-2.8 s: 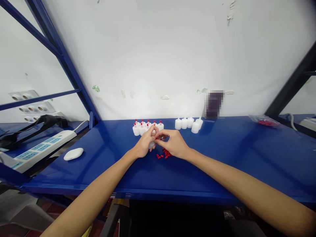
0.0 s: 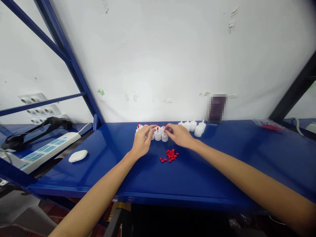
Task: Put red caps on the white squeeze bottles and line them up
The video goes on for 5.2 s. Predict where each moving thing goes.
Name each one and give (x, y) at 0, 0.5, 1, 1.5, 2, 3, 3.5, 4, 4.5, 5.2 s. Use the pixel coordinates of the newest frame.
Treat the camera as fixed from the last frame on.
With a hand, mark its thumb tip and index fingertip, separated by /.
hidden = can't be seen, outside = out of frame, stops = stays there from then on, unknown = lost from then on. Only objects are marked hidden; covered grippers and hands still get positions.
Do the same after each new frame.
white squeeze bottle: (181, 124) (181, 124) (180, 129) (178, 130) (176, 133) (160, 136) (151, 136) (151, 137) stops
small red cap: hidden hidden hidden hidden hidden hidden hidden hidden (164, 173) (157, 172)
left hand: (154, 130)/(158, 127) (155, 132)/(156, 139) (158, 136)/(157, 143) (161, 138)/(161, 142) (160, 138)/(164, 135) (164, 137)/(165, 135) (156, 131)/(155, 139) (155, 134)/(159, 137) stops
right hand: (166, 131)/(165, 131) (186, 126)/(184, 121) (179, 129)/(180, 123) (177, 133)/(175, 127) (176, 136)/(173, 129) (167, 140)/(159, 136) (167, 147)/(161, 142) (162, 158)/(164, 160) (166, 158)/(164, 157) (158, 172)/(157, 173)

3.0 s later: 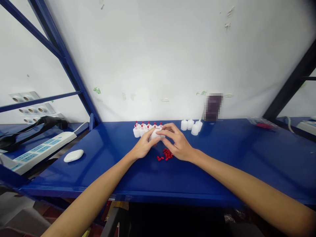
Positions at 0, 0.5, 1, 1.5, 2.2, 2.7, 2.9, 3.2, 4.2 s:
white squeeze bottle: (156, 134) (147, 134) (149, 136) (149, 136) (150, 137) (152, 142) (152, 143) (150, 141) (149, 141)
small red cap: hidden hidden hidden (161, 171) (154, 170) (160, 141) (159, 142) (158, 137) (158, 137)
left hand: (161, 136)/(162, 134) (153, 130)/(152, 138) (152, 133)/(156, 136) (153, 134)/(156, 138) (153, 134)/(157, 137) (160, 141)/(157, 145) (163, 144)/(156, 148) (160, 141)/(151, 147) (158, 141)/(152, 144)
right hand: (163, 139)/(156, 135) (164, 146)/(158, 140) (159, 157)/(161, 158) (163, 156)/(162, 156) (155, 171)/(154, 171) (162, 144)/(159, 143) (162, 145)/(158, 145) (164, 143)/(156, 136) (163, 144)/(156, 139)

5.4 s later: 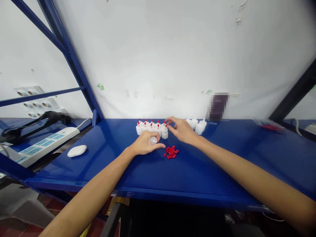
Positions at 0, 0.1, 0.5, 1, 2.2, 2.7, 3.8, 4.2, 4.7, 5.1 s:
small red cap: hidden hidden hidden hidden hidden (164, 143) (163, 135) (163, 137) stops
left hand: (165, 147)/(156, 144) (165, 146)/(156, 144) (163, 142)/(156, 143) (160, 140)/(155, 143) (157, 142)/(154, 146) (155, 141)/(154, 144) (159, 138)/(161, 139) (161, 141)/(160, 143) (162, 144)/(160, 146) (161, 139)/(154, 145)
right hand: (169, 126)/(164, 123) (167, 127)/(164, 124) (167, 125)/(165, 125) (165, 127)/(162, 124) (167, 142)/(168, 145) (166, 144)/(165, 146) (164, 137)/(164, 138) (165, 139)/(161, 140) (165, 141)/(161, 142) (169, 139)/(163, 133)

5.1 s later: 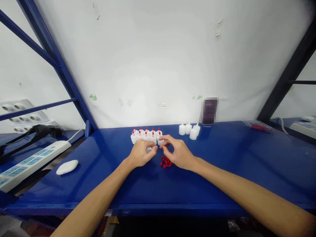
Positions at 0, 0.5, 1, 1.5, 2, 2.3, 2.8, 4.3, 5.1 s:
white squeeze bottle: (150, 149) (152, 151) (172, 144) (166, 142) stops
small red cap: (157, 147) (160, 144) (163, 141) (165, 139) stops
left hand: (157, 147)/(150, 154) (160, 149)/(157, 152) (152, 141)/(153, 143) (149, 143)/(149, 145) (151, 140)/(152, 146) (153, 140)/(156, 143) (159, 146)/(156, 155) (158, 145)/(159, 141) (157, 143)/(158, 145)
right hand: (165, 148)/(158, 141) (161, 152)/(156, 151) (173, 142)/(170, 139) (170, 148)/(166, 148) (174, 154)/(168, 156) (171, 151)/(169, 153) (161, 149)/(159, 148) (166, 151)/(161, 144) (170, 135)/(167, 132)

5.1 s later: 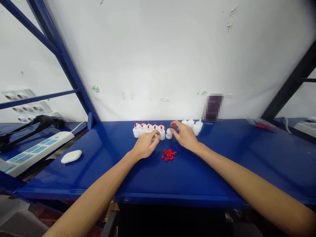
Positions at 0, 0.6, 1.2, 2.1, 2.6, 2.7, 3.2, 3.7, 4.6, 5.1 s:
white squeeze bottle: (169, 134) (168, 133) (168, 133) (168, 133) (168, 133) (168, 133) (163, 134) (169, 132) stops
white squeeze bottle: (196, 130) (196, 130) (196, 130) (196, 130) (196, 130) (196, 130) (196, 130) (196, 130) (196, 129) (190, 132)
small red cap: (169, 130) (169, 130) (169, 130) (169, 130) (169, 130) (169, 130) (169, 125) (168, 122) (168, 126) (168, 126)
left hand: (160, 137)/(160, 139) (159, 138)/(158, 143) (160, 137)/(160, 143) (156, 144)/(162, 140) (155, 142)/(162, 133) (156, 141)/(162, 132) (161, 137)/(165, 128) (158, 138)/(153, 145) (158, 137)/(155, 143) (155, 136)/(151, 144)
right hand: (172, 129)/(170, 126) (173, 143)/(168, 143) (173, 145)/(170, 145) (167, 145)/(164, 141) (166, 146)/(159, 142) (164, 147)/(158, 142) (168, 132)/(165, 132) (168, 125)/(167, 126) (198, 123)/(197, 120) (188, 136)/(187, 130)

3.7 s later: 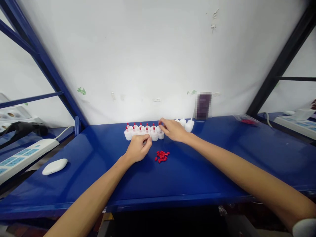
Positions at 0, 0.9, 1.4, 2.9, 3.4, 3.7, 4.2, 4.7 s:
white squeeze bottle: (188, 128) (187, 129) (182, 132) (142, 139) (143, 137) (143, 139) (146, 142) (145, 143)
small red cap: hidden hidden hidden hidden (157, 151) (159, 145) (156, 139) (154, 142)
left hand: (150, 139)/(145, 147) (150, 139)/(147, 145) (146, 138)/(143, 147) (148, 135)/(150, 141) (148, 135)/(152, 128) (150, 137)/(151, 136) (152, 141)/(153, 142) (154, 140)/(149, 148)
right hand: (160, 126)/(159, 126) (189, 122)/(189, 119) (180, 135)/(179, 129) (164, 147)/(165, 150) (158, 152)/(158, 156) (161, 146)/(160, 146) (157, 141)/(156, 141) (155, 144)/(153, 141)

